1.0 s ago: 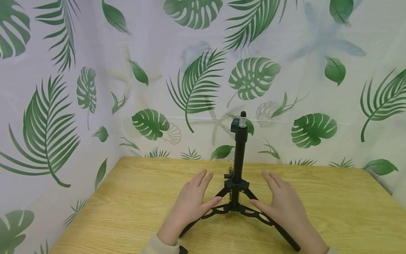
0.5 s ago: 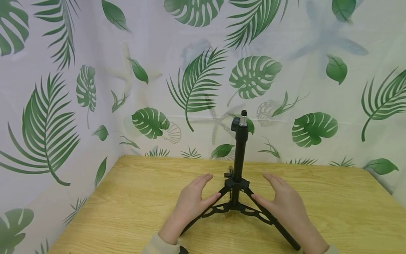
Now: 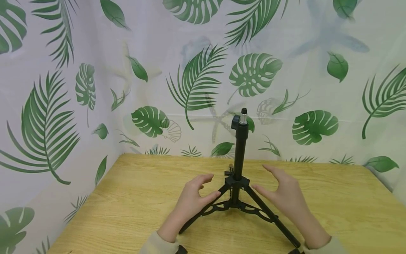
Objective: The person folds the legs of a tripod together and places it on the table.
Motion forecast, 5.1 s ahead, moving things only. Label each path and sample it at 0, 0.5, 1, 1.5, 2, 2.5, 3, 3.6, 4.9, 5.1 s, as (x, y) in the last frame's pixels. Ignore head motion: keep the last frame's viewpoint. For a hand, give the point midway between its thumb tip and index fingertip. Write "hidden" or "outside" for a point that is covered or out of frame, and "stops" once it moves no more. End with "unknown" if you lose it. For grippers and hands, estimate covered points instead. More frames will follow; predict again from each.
left hand: (223, 178) (220, 186) (216, 198) (211, 205) (210, 207) (211, 207) (212, 208) (213, 206) (222, 198) (223, 197)
right hand: (259, 171) (258, 154) (252, 130) (245, 118) (245, 117) (245, 124) (244, 129) (243, 133) stops

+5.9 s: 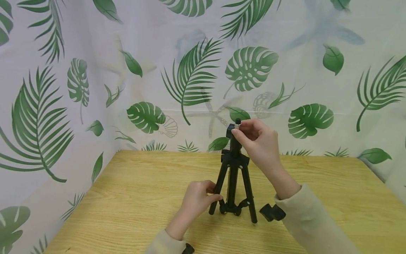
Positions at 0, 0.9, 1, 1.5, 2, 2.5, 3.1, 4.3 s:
right hand: (239, 129) (239, 129) (239, 129) (253, 149) (250, 178) (248, 190) (248, 190) (243, 186)

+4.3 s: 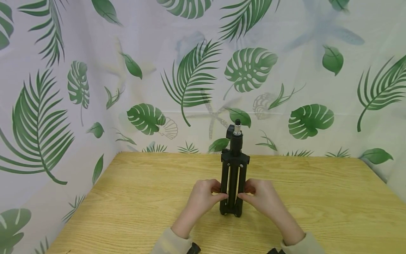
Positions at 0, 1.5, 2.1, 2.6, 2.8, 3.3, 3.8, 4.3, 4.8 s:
left hand: (230, 187) (229, 180) (229, 180) (225, 178) (225, 179) (230, 187) stops
right hand: (243, 187) (249, 177) (246, 179) (248, 181) (248, 183) (247, 186) (246, 187) (243, 186) (241, 184)

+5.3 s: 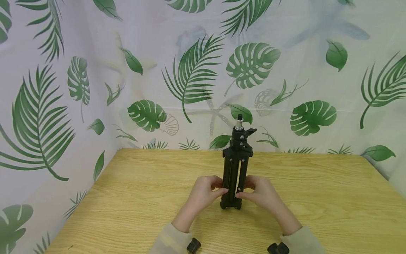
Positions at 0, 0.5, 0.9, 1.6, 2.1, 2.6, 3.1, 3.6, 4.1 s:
black tripod: (235, 169) (235, 168) (236, 169) (235, 169) (235, 169) (229, 170) (225, 175) (228, 187) (227, 191)
left hand: (231, 182) (231, 182) (231, 182) (225, 153) (244, 122) (222, 123) (192, 151) (192, 178) (191, 185)
right hand: (240, 184) (241, 191) (240, 191) (241, 192) (241, 191) (244, 191) (263, 186) stops

